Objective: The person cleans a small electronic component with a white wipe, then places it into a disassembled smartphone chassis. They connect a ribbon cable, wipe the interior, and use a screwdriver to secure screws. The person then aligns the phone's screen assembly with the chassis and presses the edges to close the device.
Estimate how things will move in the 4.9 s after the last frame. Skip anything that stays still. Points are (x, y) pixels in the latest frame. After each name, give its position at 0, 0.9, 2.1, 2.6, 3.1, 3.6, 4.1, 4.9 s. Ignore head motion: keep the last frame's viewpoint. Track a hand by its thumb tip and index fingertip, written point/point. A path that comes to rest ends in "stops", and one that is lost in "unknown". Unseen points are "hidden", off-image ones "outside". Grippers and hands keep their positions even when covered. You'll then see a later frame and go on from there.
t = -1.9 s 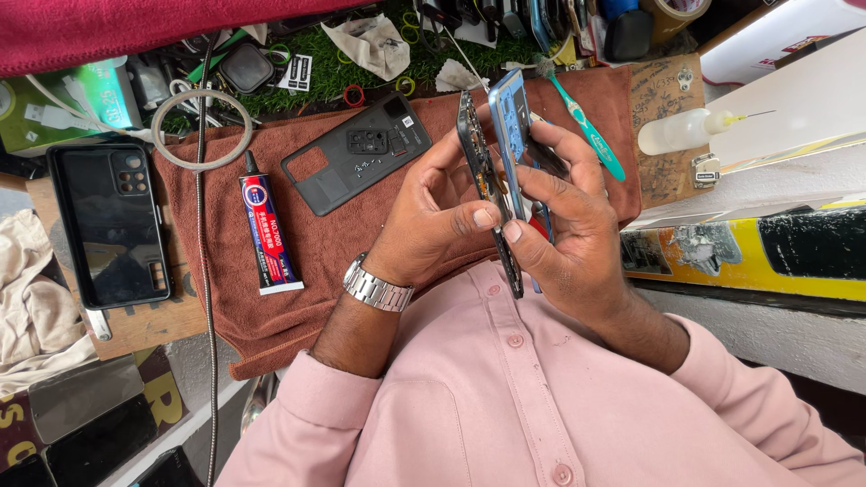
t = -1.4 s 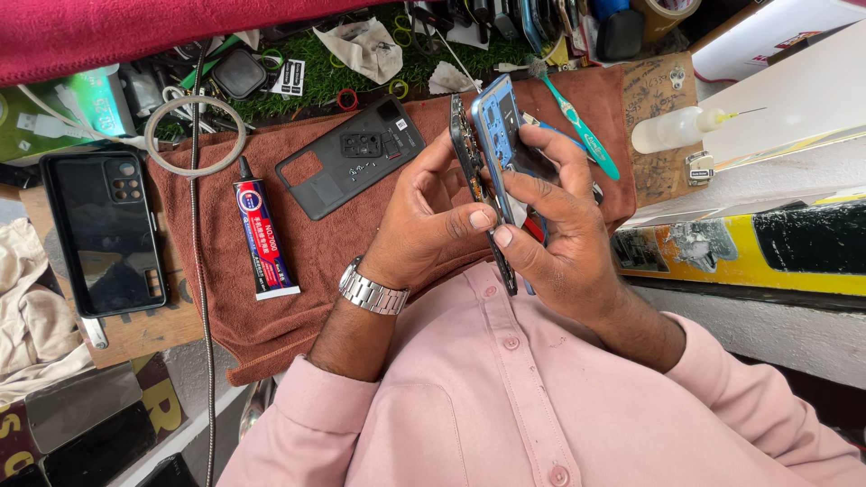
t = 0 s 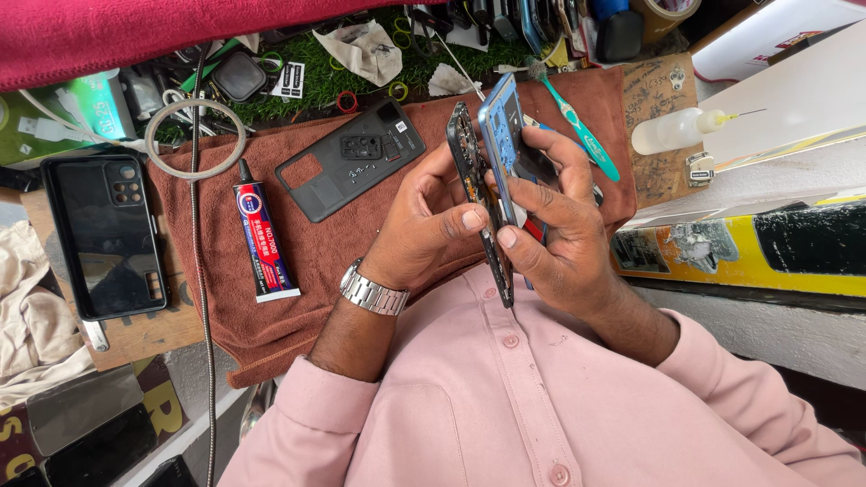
blue smartphone chassis: (513, 165) (510, 168) (503, 197) (494, 239) (490, 133) (485, 168) (484, 179) (521, 175)
black phone screen assembly: (482, 202) (483, 204) (493, 241) (491, 247) (481, 141) (477, 182) (478, 191) (520, 183)
left hand: (480, 215)/(494, 142) (483, 216)/(492, 142) (497, 230)/(496, 159) (495, 241)/(499, 182) (498, 194)/(444, 86) (458, 162)/(465, 129) (461, 166)/(467, 151) (494, 177)/(499, 165)
right hand: (503, 234)/(490, 183) (504, 240)/(487, 189) (510, 256)/(509, 208) (498, 278)/(503, 191) (502, 179)/(507, 130) (504, 190)/(505, 151) (501, 194)/(505, 161) (521, 190)/(531, 147)

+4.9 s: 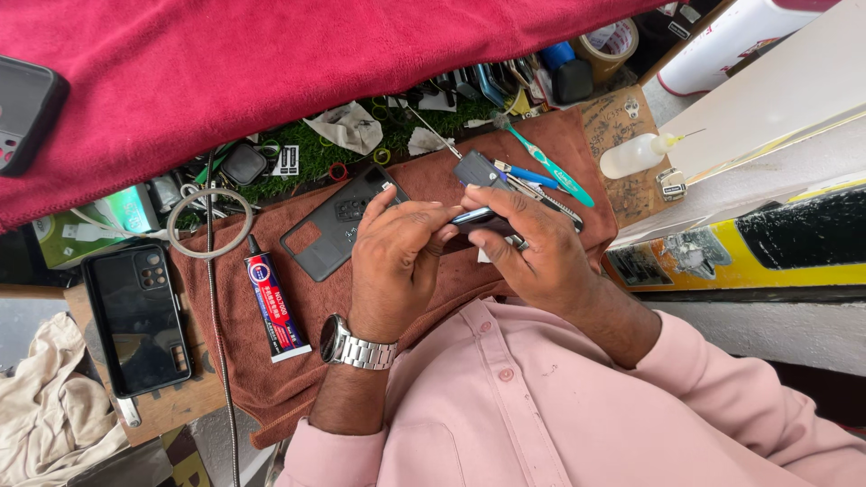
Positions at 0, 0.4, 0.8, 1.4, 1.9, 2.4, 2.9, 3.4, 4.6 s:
blue smartphone chassis: (476, 219) (483, 213) (495, 219) (501, 212) (509, 197) (455, 212) (435, 221) (443, 208) (474, 238)
black phone screen assembly: (476, 226) (480, 225) (493, 231) (502, 225) (508, 213) (452, 228) (437, 242) (449, 229) (474, 252)
left hand: (452, 224)/(455, 213) (439, 218)/(433, 209) (463, 229)/(458, 217) (444, 220)/(438, 210) (414, 216)/(428, 195) (386, 201)/(386, 191) (427, 214)/(422, 206) (412, 209)/(410, 184) (460, 245)/(466, 225)
right hand: (478, 232)/(481, 194) (518, 215)/(522, 195) (525, 220)/(529, 201) (554, 206)/(558, 184) (584, 191)/(586, 169) (509, 229)/(508, 208) (439, 225)/(441, 202) (471, 216)/(478, 198) (482, 239)/(485, 224)

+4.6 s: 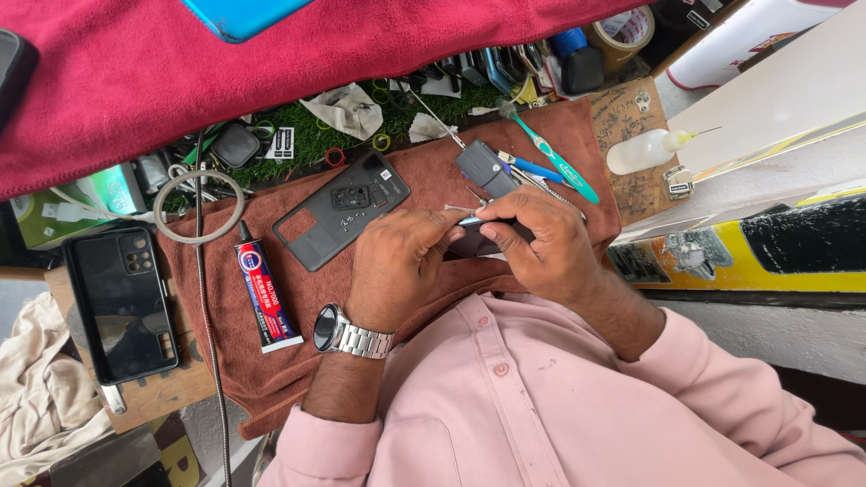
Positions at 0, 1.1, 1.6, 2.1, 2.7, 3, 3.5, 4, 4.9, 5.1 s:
blue smartphone chassis: (474, 226) (481, 207) (439, 239) (401, 257) (402, 248) (418, 249) stops
black phone screen assembly: (472, 241) (479, 221) hidden hidden hidden hidden hidden hidden hidden hidden
silver precision screwdriver: hidden hidden hidden (501, 211) (501, 211) (501, 211) (501, 211) (515, 209) (510, 194) (508, 197)
left hand: (459, 233)/(465, 213) (413, 205)/(415, 181) (344, 214)/(333, 185) (305, 173)/(315, 162) (341, 185)/(340, 177) (340, 219)/(340, 213) (333, 216)/(329, 216) (344, 223)/(341, 223) (445, 225)/(440, 220) (450, 232)/(444, 225)
right hand: (481, 228)/(485, 212) (538, 221)/(537, 198) (464, 284)/(440, 215) (439, 276)/(398, 232) (429, 276)/(409, 206) (487, 243)/(486, 198) (528, 241)/(538, 234) (527, 214)/(535, 201) (494, 199)/(520, 164) (492, 206)/(516, 168)

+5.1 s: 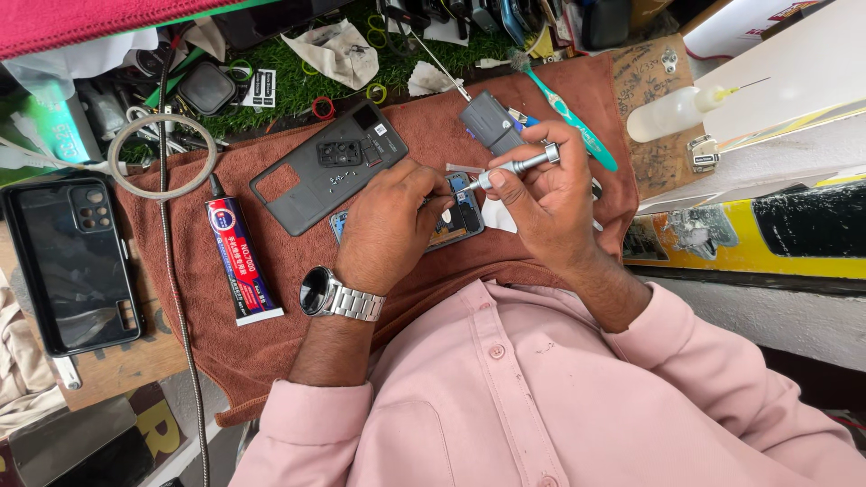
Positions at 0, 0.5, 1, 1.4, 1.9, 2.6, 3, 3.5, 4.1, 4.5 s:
silver precision screwdriver: (516, 166) (492, 188) (475, 203) hidden hidden hidden (486, 178) (497, 193) (494, 176) (471, 170)
left hand: (447, 204)/(440, 196) (445, 212)/(446, 202) (442, 225)/(453, 204) (305, 171)/(302, 162) (325, 207)/(319, 203) (429, 193)/(417, 185) (444, 207)/(439, 204) (448, 208)/(444, 202) (390, 174)/(381, 159) (297, 169)/(289, 161)
right hand: (497, 176)/(527, 134) (483, 201)/(497, 165) (476, 214)/(471, 187) (468, 198)/(458, 174) (466, 207)/(453, 186) (466, 188)/(455, 158) (466, 184)/(474, 171) (486, 188)/(493, 173) (488, 186)/(487, 163) (465, 174)/(459, 146)

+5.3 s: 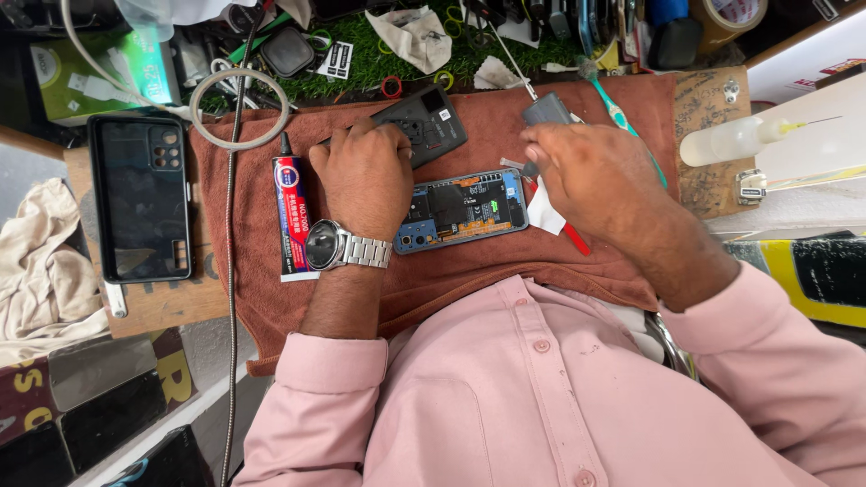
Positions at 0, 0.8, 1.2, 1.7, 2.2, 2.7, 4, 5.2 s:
silver precision screwdriver: (530, 170) hidden hidden (563, 165) (581, 175) (577, 175) (553, 173) (535, 178)
left hand: (399, 151)/(399, 152) (411, 152)/(405, 151) (402, 151)/(409, 146) (464, 150)/(457, 148) (515, 188)/(507, 184) (510, 192)/(509, 188) (430, 144)/(425, 138) (413, 145)/(414, 139)
right hand: (529, 151)/(525, 127) (528, 168)/(527, 137) (530, 168)/(525, 139) (563, 156)/(565, 126) (585, 169)/(588, 140) (574, 177)/(575, 148) (563, 174)/(546, 139) (536, 184)/(530, 152)

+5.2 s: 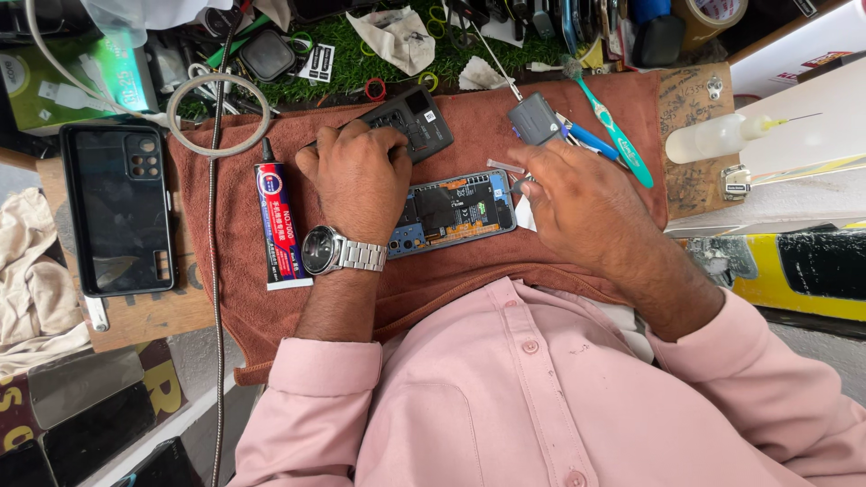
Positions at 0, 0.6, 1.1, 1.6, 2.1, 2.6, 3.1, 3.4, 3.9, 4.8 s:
silver precision screwdriver: (524, 179) (533, 178) (563, 181) (547, 168) (524, 160) (532, 158) (555, 156) (559, 155) (555, 161) (532, 158)
left hand: (400, 148)/(401, 142) (427, 138)/(418, 132) (496, 195)/(495, 189) (496, 201)/(501, 174) (495, 202)/(500, 164) (483, 189)/(490, 172) (501, 186)/(496, 178) (505, 183)/(502, 174) (503, 186)/(495, 181) (499, 195)/(502, 169)
right hand: (525, 185)/(518, 152) (522, 181)/(524, 159) (560, 178)/(565, 154) (549, 176)/(547, 142) (528, 166)/(523, 139) (536, 159)/(533, 137) (554, 159)/(550, 136) (563, 160)/(560, 133) (558, 168)/(554, 145) (527, 158)/(525, 143)

